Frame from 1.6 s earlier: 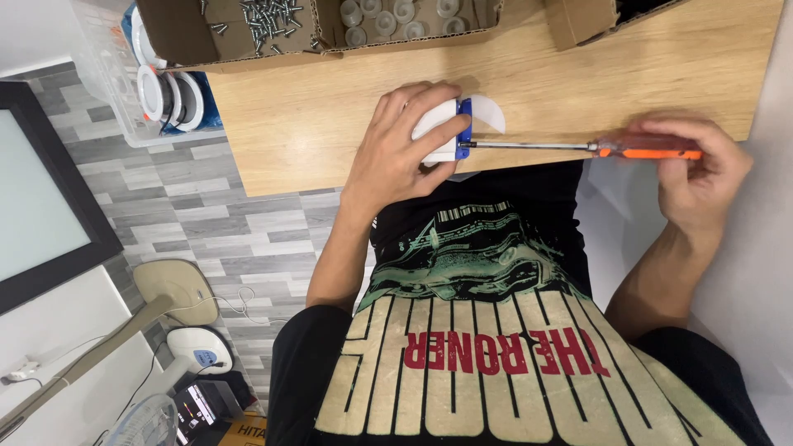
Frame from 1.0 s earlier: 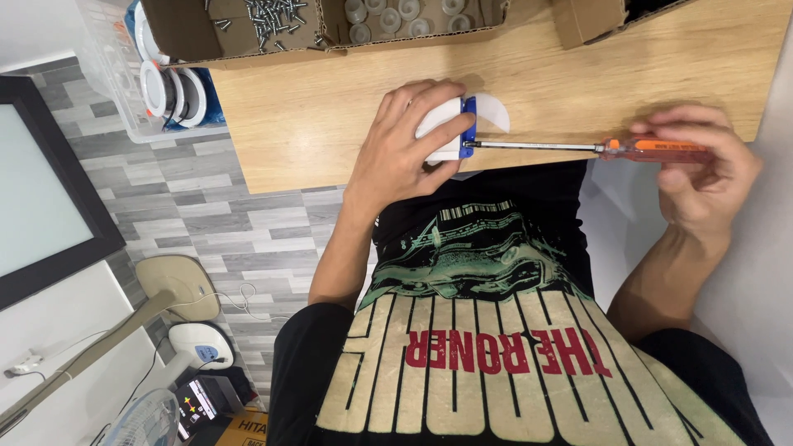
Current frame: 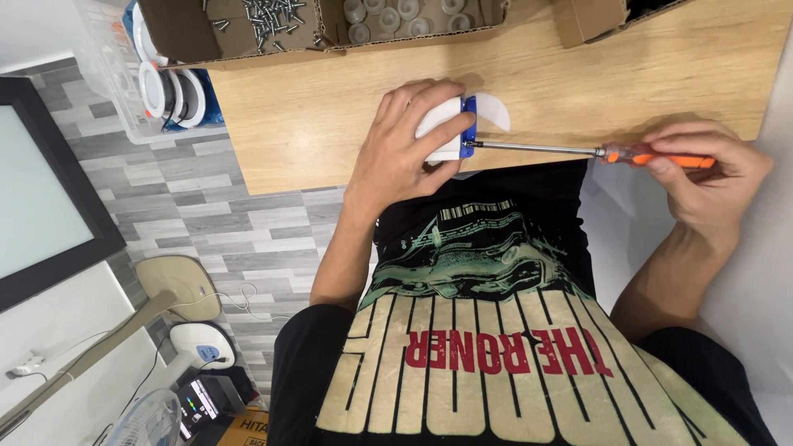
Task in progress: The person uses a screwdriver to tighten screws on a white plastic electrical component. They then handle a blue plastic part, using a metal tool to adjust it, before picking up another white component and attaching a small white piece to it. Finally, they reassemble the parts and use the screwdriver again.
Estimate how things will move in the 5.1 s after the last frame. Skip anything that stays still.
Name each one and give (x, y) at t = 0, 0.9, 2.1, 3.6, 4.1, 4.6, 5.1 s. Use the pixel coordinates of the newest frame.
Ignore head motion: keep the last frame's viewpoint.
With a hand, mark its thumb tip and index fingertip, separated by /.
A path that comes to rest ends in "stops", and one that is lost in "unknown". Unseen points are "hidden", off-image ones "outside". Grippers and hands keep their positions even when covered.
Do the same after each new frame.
orange-handled screwdriver: (612, 154) (616, 155) (613, 152) (620, 156) (647, 151) (658, 140) (644, 129)
blue socket with black terminal block: (468, 129) (468, 130) (467, 127) (464, 112) (467, 123) stops
small metal screw: (467, 144) (467, 145) (466, 143) (469, 136) (351, 79) hidden hidden
left hand: (461, 149)/(469, 119) (460, 148)/(478, 111) (466, 147)/(478, 112) (474, 138)/(472, 124) (349, 88)/(340, 90) (381, 107)/(368, 95) (481, 153)/(459, 97)
right hand: (647, 156)/(656, 146) (648, 183)/(662, 147) (636, 167)/(666, 154) (667, 170)/(671, 149) (712, 171)/(716, 150) (706, 171)/(724, 141) (731, 148)/(725, 133)

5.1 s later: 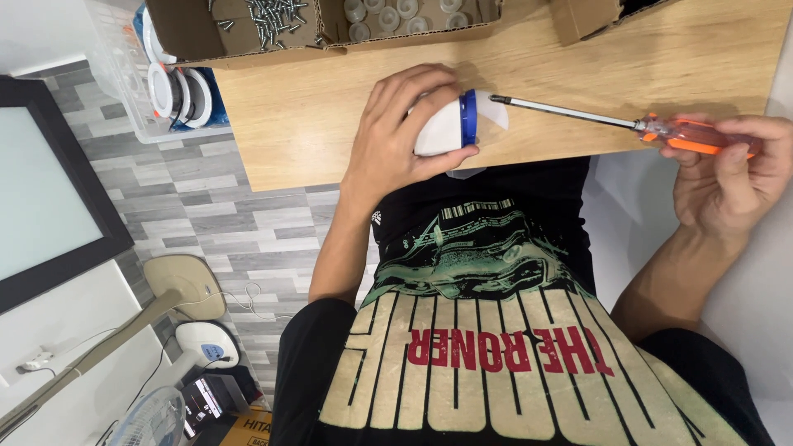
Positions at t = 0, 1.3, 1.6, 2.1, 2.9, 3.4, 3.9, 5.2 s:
orange-handled screwdriver: (647, 126) (625, 151) (619, 149) stops
left hand: (482, 149)/(459, 93) (477, 148)/(475, 136) (475, 146)/(477, 134) (473, 149)/(479, 135) (473, 150)/(479, 134) (474, 150)/(480, 134) (478, 151)/(480, 136) (465, 156)/(476, 139)
right hand: (736, 144)/(730, 129) (728, 151)/(701, 135) (688, 156)/(698, 143) (670, 145)/(657, 139) (665, 156)/(670, 138) (678, 144)/(661, 125) (655, 169)/(685, 150) (658, 160)/(678, 145)

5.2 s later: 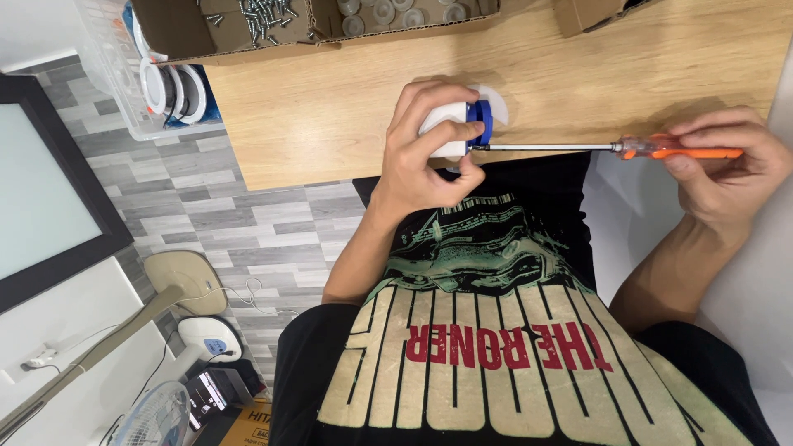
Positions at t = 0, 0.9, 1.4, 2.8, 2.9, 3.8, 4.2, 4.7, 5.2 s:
orange-handled screwdriver: (624, 147) (629, 147) (637, 140) (690, 115) (690, 110) (683, 118) (643, 142) (635, 144) (629, 146)
small metal screw: (472, 147) (472, 148) (473, 146) (367, 78) (316, 53) hidden hidden hidden hidden
left hand: (467, 151)/(478, 134) (470, 150)/(477, 138) (473, 147)/(477, 137) (362, 85)/(357, 90) (312, 61)/(309, 68) (488, 163)/(465, 105) (486, 158)/(470, 124) (482, 148)/(473, 128) (476, 143)/(475, 129)
right hand: (666, 153)/(687, 137) (669, 158)/(692, 139) (688, 147)/(726, 130) (756, 136)/(766, 120) (762, 134)/(763, 118) (773, 112)/(757, 109) (726, 134)/(726, 127) (713, 140)/(717, 129) (707, 142)/(712, 131)

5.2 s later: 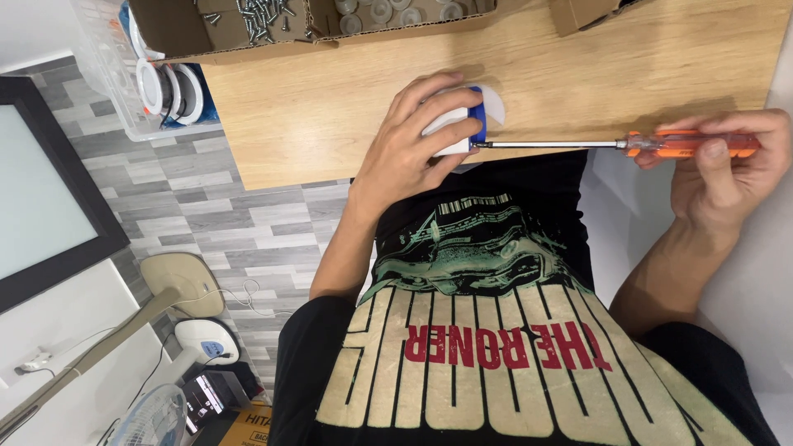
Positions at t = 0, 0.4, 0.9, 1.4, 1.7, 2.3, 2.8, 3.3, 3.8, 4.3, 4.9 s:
orange-handled screwdriver: (631, 144) (626, 143) (618, 153) (618, 145) (614, 149) (619, 146) stops
right hand: (709, 140)/(713, 129) (701, 130)/(704, 123) (669, 145)/(666, 141) (647, 157)/(672, 151) (685, 117)/(655, 126) (655, 158)/(688, 130) (661, 153)/(683, 135) (692, 125)/(666, 126) (660, 156)/(696, 138) (669, 147)/(686, 126) (684, 129)/(685, 123)

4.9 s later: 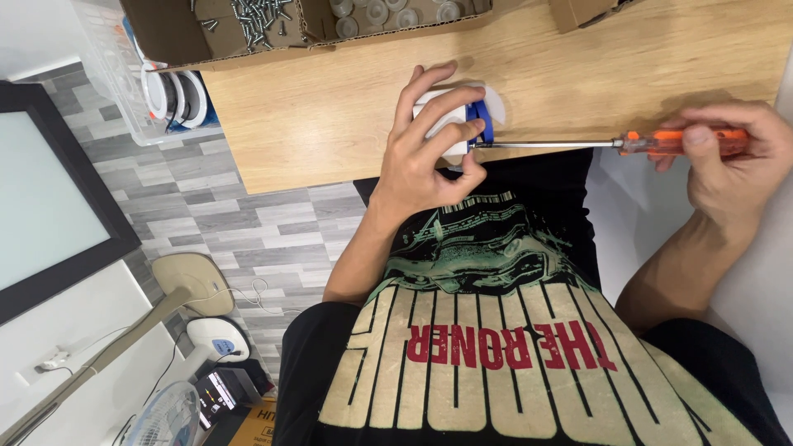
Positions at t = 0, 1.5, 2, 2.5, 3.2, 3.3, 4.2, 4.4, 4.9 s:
orange-handled screwdriver: (626, 144) (663, 144) (676, 99) (652, 87) (621, 71) (620, 67) (620, 77) stops
white plastic socket housing: (445, 123) (435, 127) (438, 138) (449, 130) (447, 156) (445, 157) (493, 150) (489, 136) hidden
blue socket with black terminal block: (481, 118) (465, 112) (474, 131) (481, 125) (480, 154) (477, 155) (473, 173) (470, 178) (484, 256)
small metal screw: (475, 145) (483, 147) (245, 50) hidden hidden hidden hidden hidden hidden
left hand: (469, 148)/(475, 135) (481, 145)/(479, 143) (253, 59)/(245, 54) (492, 158)/(470, 91) (510, 176)/(480, 124) (507, 176)/(479, 121) (504, 182)/(495, 137) (500, 181)/(496, 134) (452, 250)/(491, 197)
right hand: (691, 122)/(692, 116) (759, 163)/(762, 155) (755, 119)/(766, 110) (694, 113)/(727, 90) (647, 98)/(656, 83) (651, 96)/(659, 80) (478, 152)/(499, 112) (479, 152)/(494, 108) (514, 206)/(510, 168)

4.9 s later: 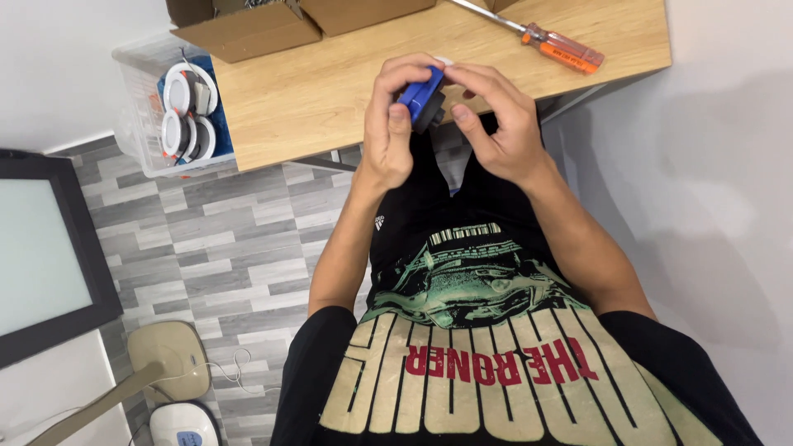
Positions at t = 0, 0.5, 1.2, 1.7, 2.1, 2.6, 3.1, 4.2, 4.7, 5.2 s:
orange-handled screwdriver: (532, 35) (532, 35) (532, 35) (474, 12) (513, 39) outside outside outside outside outside
blue socket with black terminal block: (421, 97) (448, 101) outside hidden hidden hidden hidden outside outside hidden
black rubber gasket: (430, 113) (442, 99) outside outside outside hidden hidden hidden hidden hidden
left hand: (397, 108)/(429, 76) (421, 113)/(438, 74) outside unknown
right hand: (456, 104)/(448, 72) (473, 92)/(478, 91) outside (476, 31)/(478, 11) (545, 36)/(520, 23) outside outside outside outside outside

